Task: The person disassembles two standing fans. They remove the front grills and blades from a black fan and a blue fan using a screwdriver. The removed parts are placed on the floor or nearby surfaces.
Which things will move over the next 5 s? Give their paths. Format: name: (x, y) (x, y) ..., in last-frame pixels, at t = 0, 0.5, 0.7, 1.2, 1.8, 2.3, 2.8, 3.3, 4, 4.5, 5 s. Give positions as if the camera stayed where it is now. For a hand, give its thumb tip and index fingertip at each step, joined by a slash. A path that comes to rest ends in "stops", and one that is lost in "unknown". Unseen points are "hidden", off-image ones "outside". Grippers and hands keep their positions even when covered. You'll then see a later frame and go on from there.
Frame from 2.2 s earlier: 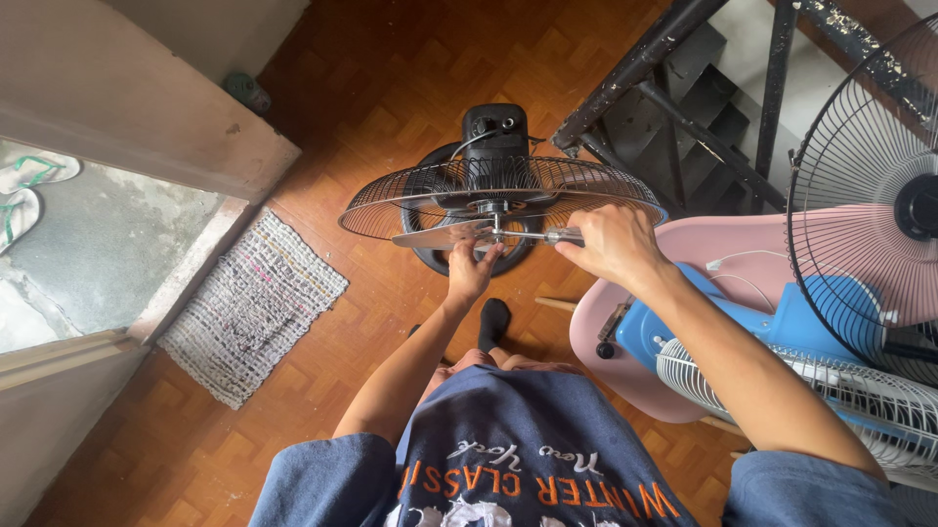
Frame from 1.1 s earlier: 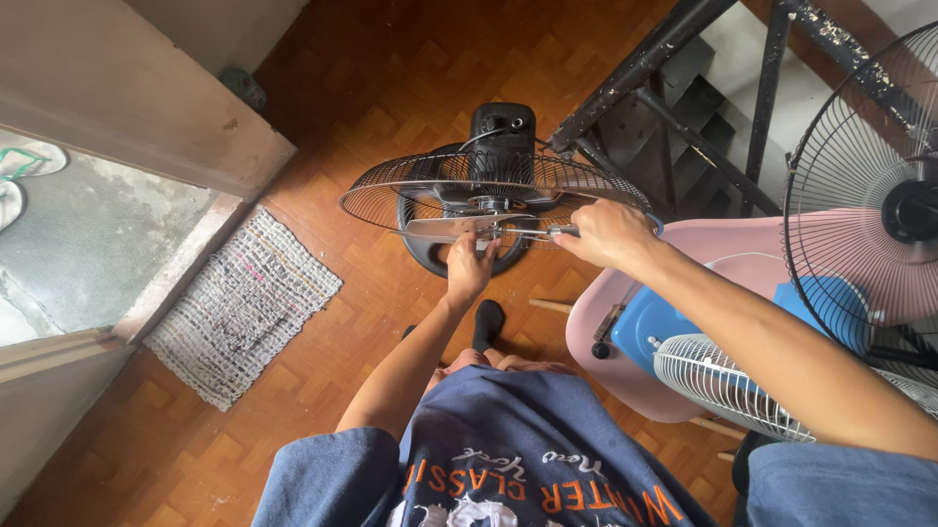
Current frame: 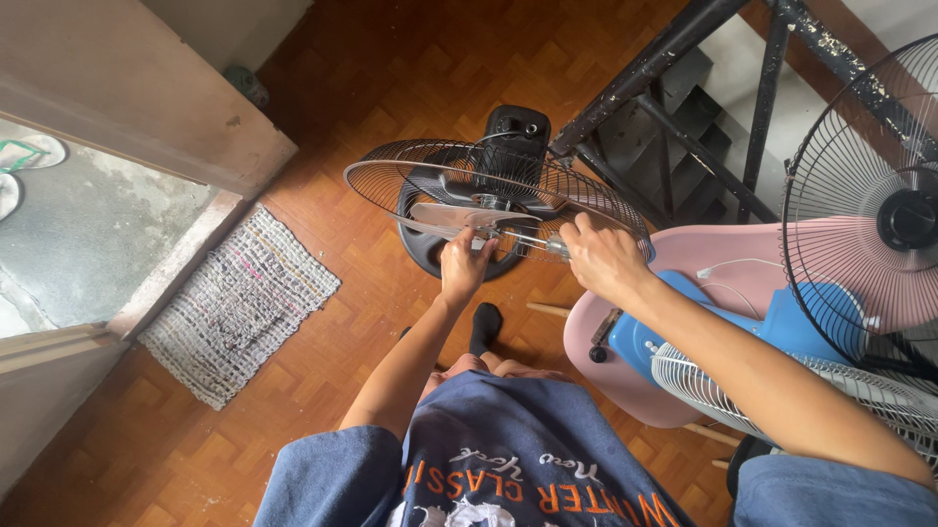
screwdriver: (551, 246) (543, 245) (547, 245) (542, 244) (540, 238) (537, 240) (539, 237) stops
left hand: (495, 239)/(481, 222) (495, 239)/(482, 231) (494, 238)/(483, 230) (493, 240)/(479, 227) (487, 238)/(477, 226) (485, 234)/(477, 226) (483, 236)/(474, 228) (483, 236)/(472, 227) (483, 237)/(471, 228) (479, 226)/(488, 206) (485, 229)/(495, 218)
right hand: (573, 252)/(578, 240) (571, 257)/(568, 241) (566, 257)/(573, 244) (566, 254)/(570, 245) (561, 247)/(554, 229) stops

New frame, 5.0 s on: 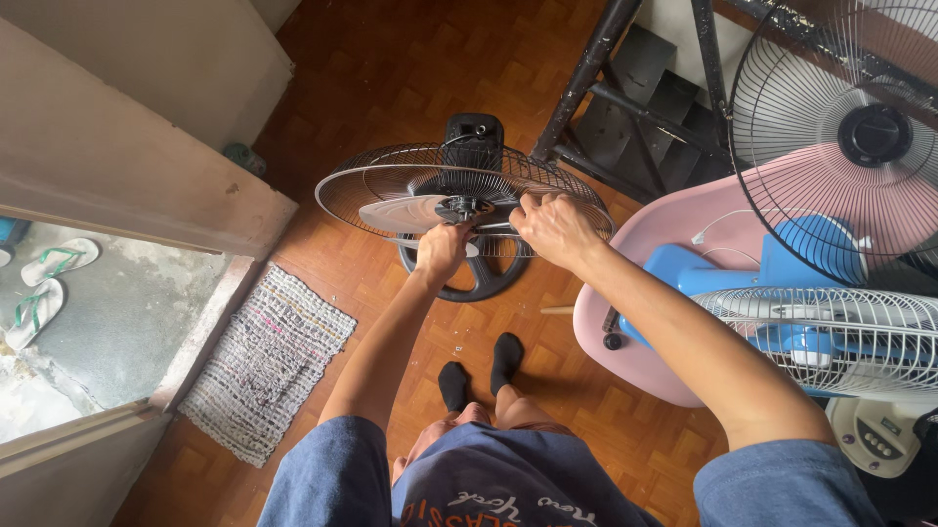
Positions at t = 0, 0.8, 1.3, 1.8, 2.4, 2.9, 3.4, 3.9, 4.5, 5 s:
screwdriver: (507, 225) (497, 227) (540, 256) (582, 320) (573, 324) (616, 342) (652, 364) (644, 363) (624, 285) (605, 286)
left hand: (467, 233)/(474, 221) (468, 229)/(471, 224) (464, 225)/(460, 233) (453, 229)/(456, 236) (449, 218)/(448, 228) (509, 276)/(500, 281) (599, 323)/(592, 325) (594, 315)/(590, 308) (487, 341)/(485, 339) (438, 284)/(435, 279)
right hand: (538, 224)/(533, 217) (525, 230)/(518, 220) (559, 271)/(556, 253) (571, 332)/(583, 313) (556, 333)/(567, 319) (587, 352)/(598, 344) (631, 382)/(641, 381) (628, 382)/(637, 379) (602, 294)/(617, 298) (587, 292)/(598, 291)

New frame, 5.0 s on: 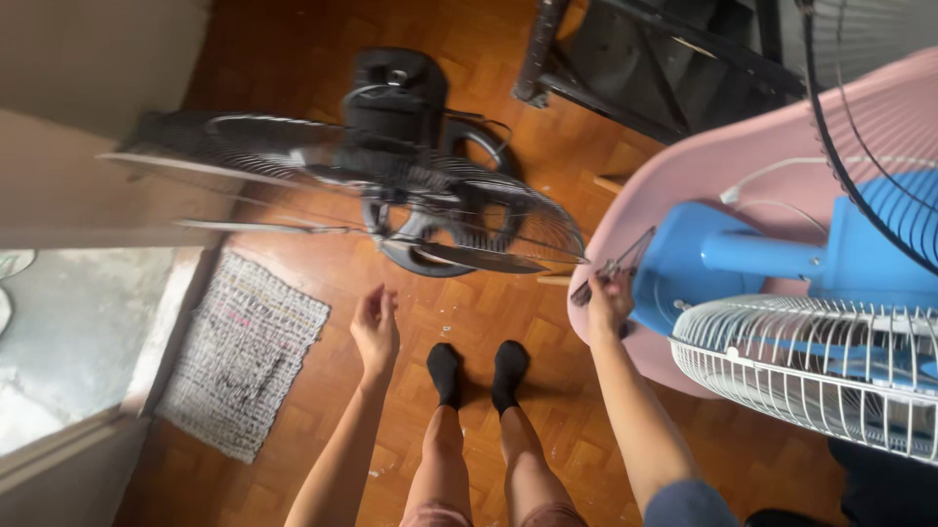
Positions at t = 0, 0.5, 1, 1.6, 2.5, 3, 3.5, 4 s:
screwdriver: (607, 272) (618, 271) (623, 272) (628, 296) stops
silver three-blade fan propeller: (375, 237) (375, 237) (375, 237) (415, 258) (492, 384) hidden outside outside
black wire rear fan grill: (381, 183) (381, 183) (381, 183) (406, 191) (413, 200) (401, 209) (380, 212) (387, 204)
left hand: (389, 297)/(386, 289) (383, 254)/(358, 228) (132, 219)/(75, 198) (217, 235)/(184, 189) (292, 199)/(340, 128) (321, 207)/(330, 151) (355, 206)/(344, 158) (330, 218)/(310, 161)
right hand: (589, 271)/(603, 267) (598, 268)/(620, 270) (611, 278)/(635, 275) (436, 271)/(460, 244) (515, 303)/(512, 295) outside outside outside

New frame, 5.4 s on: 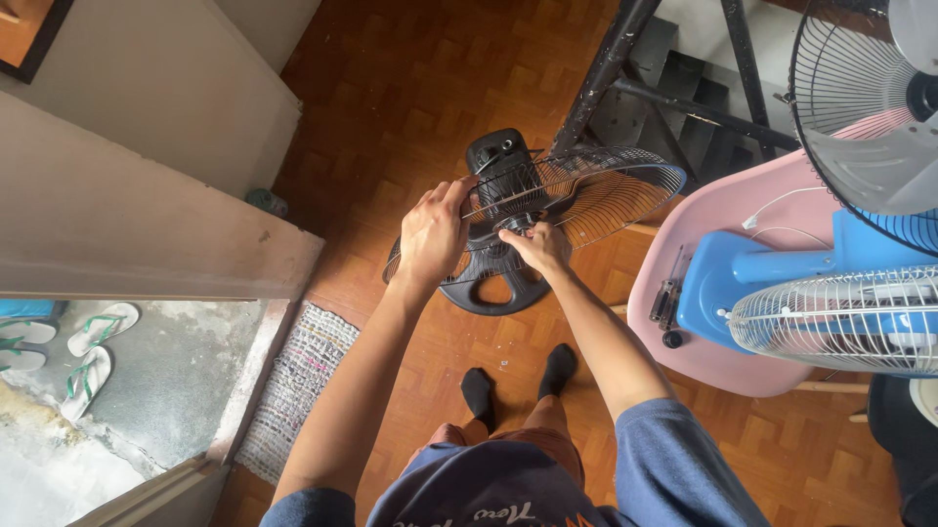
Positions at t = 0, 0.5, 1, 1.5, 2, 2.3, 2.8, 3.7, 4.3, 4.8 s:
left hand: (472, 198)/(473, 179) (467, 196)/(472, 177) (466, 198)/(469, 181) (463, 197)/(466, 180) (462, 202)/(465, 185) (464, 202)/(466, 185) (464, 204)/(466, 186) (459, 208)/(466, 187) stops
right hand: (502, 235)/(524, 241) (502, 231)/(524, 233) (527, 221)/(520, 223) (515, 221)/(529, 220) (527, 216)/(526, 224) (507, 229)/(528, 219) (521, 224)/(539, 218) (527, 219)/(519, 227) (529, 218)/(513, 227) (533, 220)/(527, 227)

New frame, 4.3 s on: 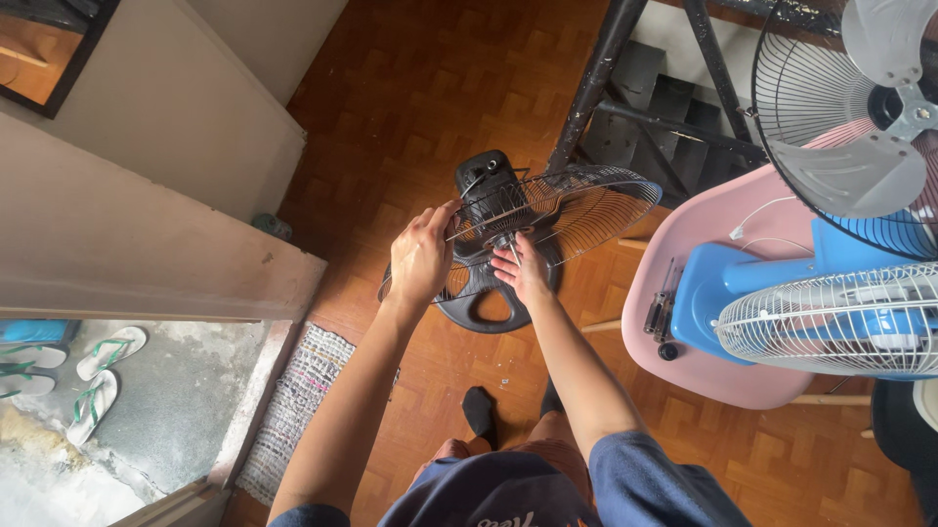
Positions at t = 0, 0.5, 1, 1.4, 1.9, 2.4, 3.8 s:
right hand: (520, 233)/(506, 243) (524, 236)/(519, 243) (499, 242)/(521, 237) (530, 237)/(508, 245) (502, 245)/(525, 237) stops

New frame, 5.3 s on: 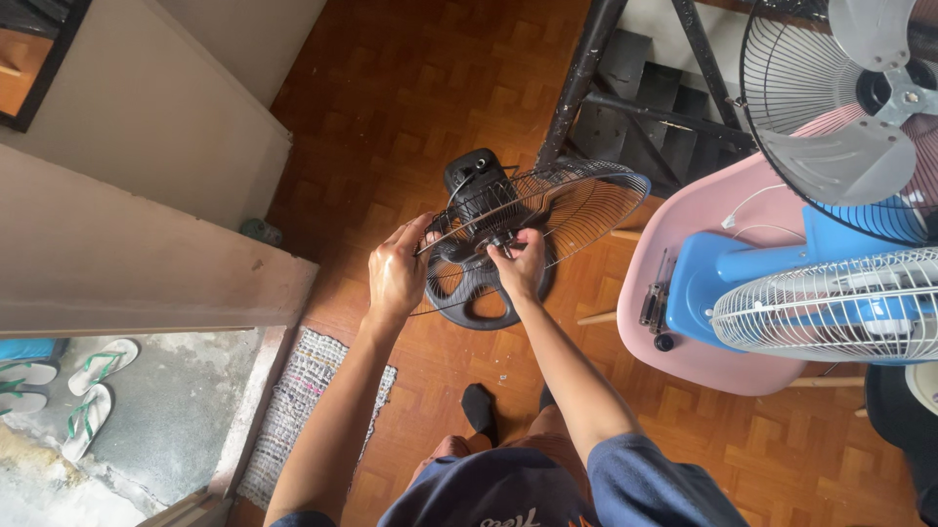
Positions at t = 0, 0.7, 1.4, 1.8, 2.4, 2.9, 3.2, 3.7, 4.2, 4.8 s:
black wire rear fan grill: (503, 230) (503, 233) (502, 232) (506, 246) (544, 285) (534, 275) (511, 315) (439, 370) (421, 357) (462, 375)
black plastic retaining nut: (504, 242) (505, 245) (509, 244) (516, 261) (571, 313) (572, 395) (572, 395) (572, 395) (509, 337) (600, 336)
left hand: (436, 240)/(429, 215) (435, 242)/(429, 216) (437, 241)/(430, 216) (442, 250)/(435, 227) (451, 273)/(445, 252) (407, 287)/(407, 272) (388, 350)/(382, 330) (355, 436)/(351, 425) (364, 427)/(358, 419) (353, 436)/(347, 420)
right hand: (490, 248)/(517, 236) (494, 248)/(519, 241) (500, 243)/(512, 243) (491, 263)/(518, 252) (526, 292)/(540, 279) (607, 345)/(619, 334) (584, 401)/(591, 392) (530, 395)/(536, 378) (509, 364)/(505, 348) (573, 359)/(584, 340)

